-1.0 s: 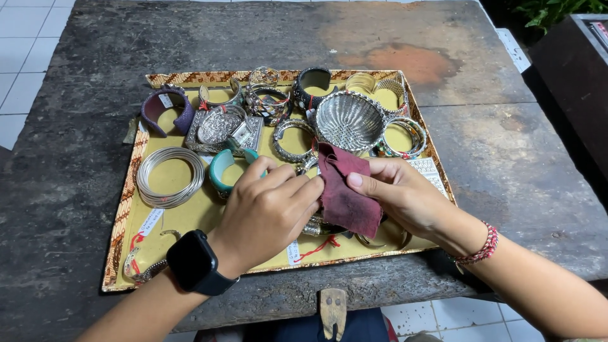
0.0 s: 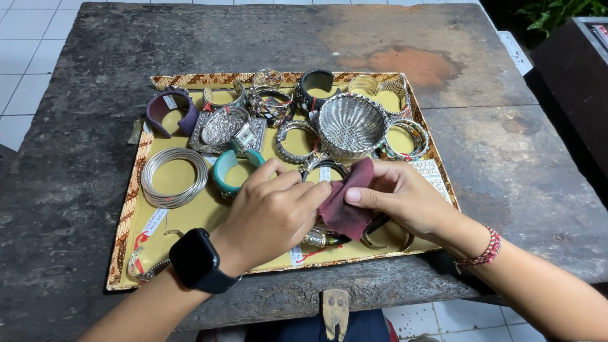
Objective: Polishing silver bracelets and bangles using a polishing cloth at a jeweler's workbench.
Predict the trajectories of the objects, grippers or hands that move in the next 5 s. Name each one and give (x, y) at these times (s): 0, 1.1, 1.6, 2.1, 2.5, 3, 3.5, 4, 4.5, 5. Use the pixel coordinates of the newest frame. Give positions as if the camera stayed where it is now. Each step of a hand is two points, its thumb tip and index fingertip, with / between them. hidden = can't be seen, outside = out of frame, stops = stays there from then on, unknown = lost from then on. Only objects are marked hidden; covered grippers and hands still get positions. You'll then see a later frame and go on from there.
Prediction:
maroon polishing cloth: (348, 200) (353, 203) (350, 195) (361, 167) (359, 177) (372, 169) (344, 187) (346, 191) (348, 187) (349, 196)
dark green bangle with metal ornament: (321, 215) (322, 216) (323, 212) (326, 198) (323, 196) (333, 205) (327, 200) (332, 210) stops
left hand: (313, 194)/(320, 196) (325, 198)/(325, 199) (324, 195)/(319, 199) (321, 184)/(316, 177) (323, 184)/(310, 184) (335, 196)/(320, 193) (328, 188)/(316, 181) (334, 199)/(321, 194) stops
right hand: (349, 197)/(346, 198) (350, 190)/(343, 199) (348, 190)/(347, 197) (369, 171)/(354, 166) (366, 169)/(366, 176) (354, 176)/(374, 178) (366, 183)/(349, 174) (344, 202)/(336, 179) (346, 199)/(336, 174) (356, 192)/(333, 181)

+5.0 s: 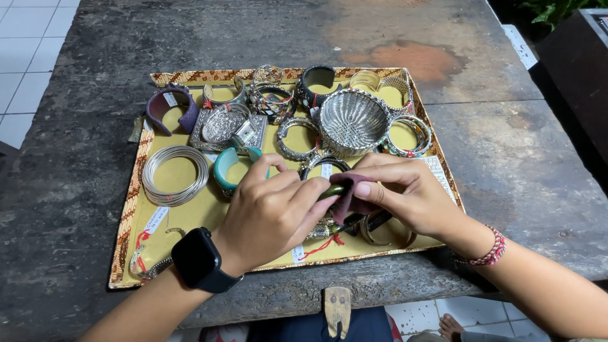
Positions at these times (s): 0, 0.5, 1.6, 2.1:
right hand: (357, 189)/(334, 178) (351, 196)/(341, 196) (343, 205)/(359, 200) (350, 195)/(353, 194)

